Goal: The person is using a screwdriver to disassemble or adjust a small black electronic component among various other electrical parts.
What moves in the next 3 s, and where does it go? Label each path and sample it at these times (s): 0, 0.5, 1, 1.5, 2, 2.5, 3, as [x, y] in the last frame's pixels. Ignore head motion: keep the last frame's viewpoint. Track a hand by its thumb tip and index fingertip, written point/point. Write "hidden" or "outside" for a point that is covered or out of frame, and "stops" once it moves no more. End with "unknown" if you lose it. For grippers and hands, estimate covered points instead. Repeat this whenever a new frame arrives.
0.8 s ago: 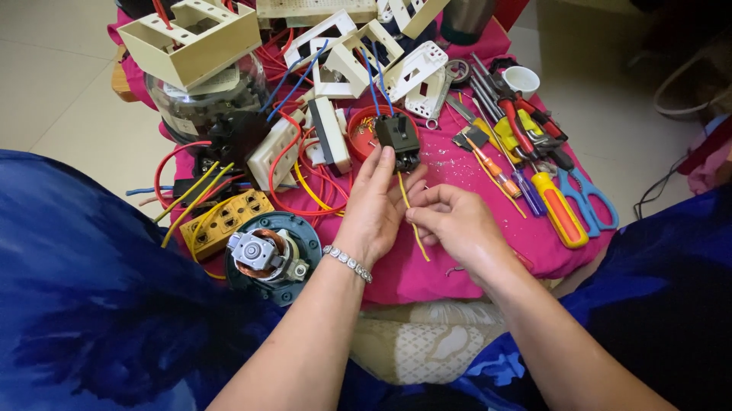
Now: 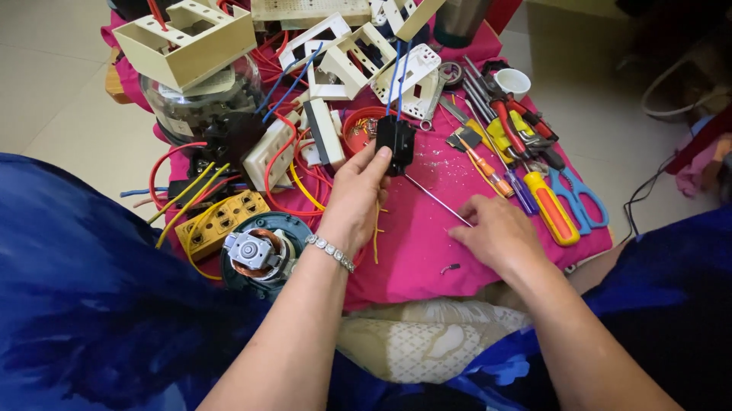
black switch with blue wires: [395, 143] [402, 175] stops
long red-handled screwdriver: [455, 213] [489, 200] [473, 212] [469, 236] [466, 235] [463, 232] [463, 230]
left hand: [387, 148]/[382, 139] [405, 182]/[394, 164] [409, 204]/[387, 167] [373, 206]/[386, 186] [377, 197]/[384, 184] stops
right hand: [459, 234]/[464, 220] [507, 212]/[499, 214] [500, 241]/[489, 224] [501, 270]/[482, 244] [493, 272]/[480, 242] [495, 265]/[482, 242] [496, 251]/[475, 240]

